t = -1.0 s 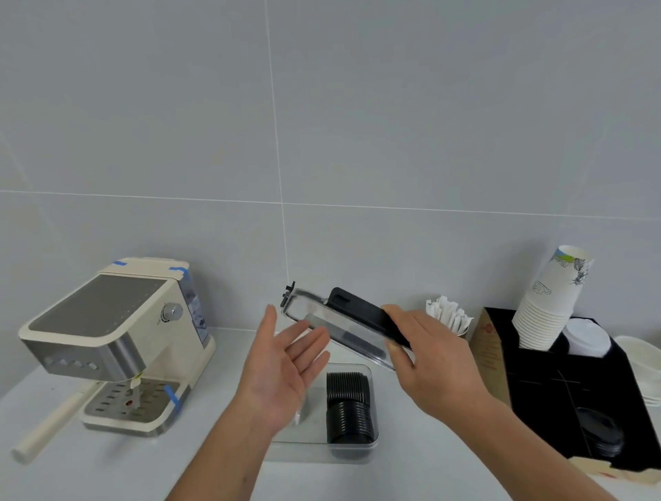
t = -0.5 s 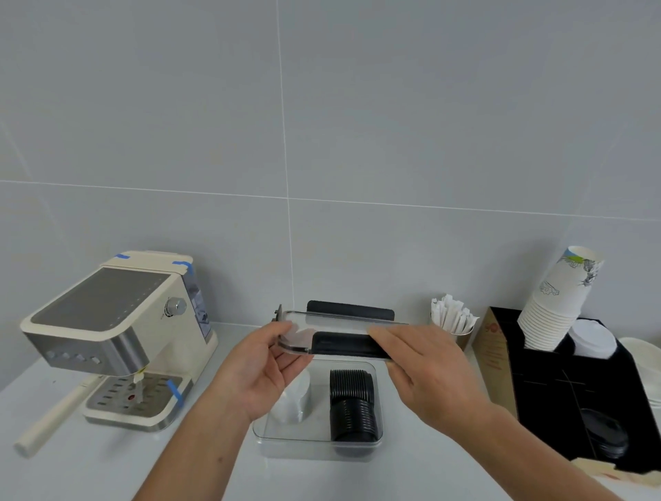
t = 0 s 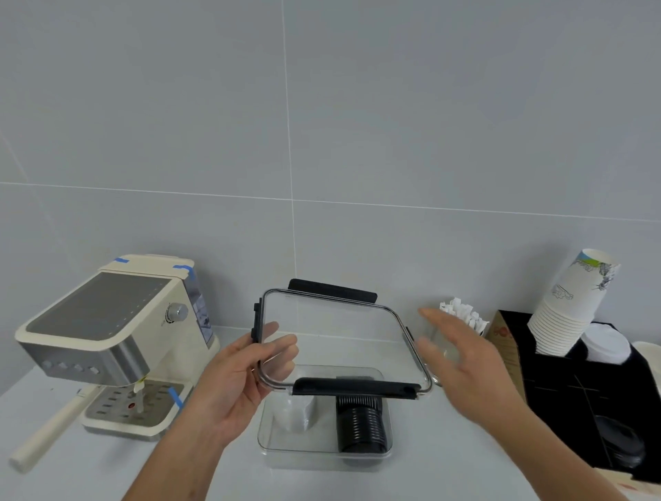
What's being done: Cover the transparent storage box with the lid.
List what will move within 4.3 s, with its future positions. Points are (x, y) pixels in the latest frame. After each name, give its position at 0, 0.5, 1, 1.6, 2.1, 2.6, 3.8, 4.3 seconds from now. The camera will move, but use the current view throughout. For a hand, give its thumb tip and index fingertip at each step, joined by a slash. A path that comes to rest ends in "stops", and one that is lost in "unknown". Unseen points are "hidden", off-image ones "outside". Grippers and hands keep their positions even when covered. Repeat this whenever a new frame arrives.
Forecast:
transparent lid with black latches: (343, 340) (329, 331) (324, 361) (325, 402) stops
left hand: (281, 350)/(284, 327) (258, 341)/(263, 317) (259, 356)/(263, 352) (266, 391)/(260, 407) (268, 394)/(269, 398) (267, 396)/(264, 405) (269, 393)/(269, 389) (269, 394)/(267, 387)
right hand: (412, 341)/(413, 308) (409, 334)/(402, 330) (391, 363)/(391, 351) (387, 403)/(390, 395) (385, 405)/(389, 398) (384, 407)/(388, 401) (388, 405)/(378, 399) (385, 409)/(379, 402)

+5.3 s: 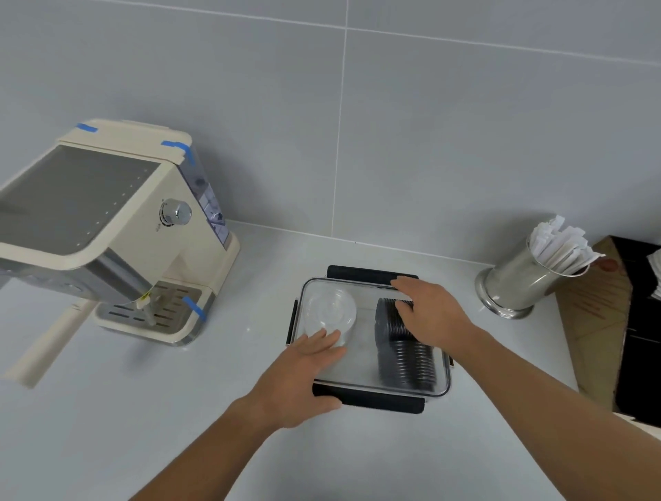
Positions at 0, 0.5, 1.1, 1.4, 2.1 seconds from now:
left hand: (344, 396)/(349, 339) (343, 399)/(346, 348) (341, 398)/(346, 348) (341, 391)/(344, 346) (297, 341)/(303, 322)
right hand: (400, 299)/(394, 279) (393, 282)/(395, 293) (388, 283)/(382, 286) (400, 296)/(396, 280) (443, 367)/(435, 342)

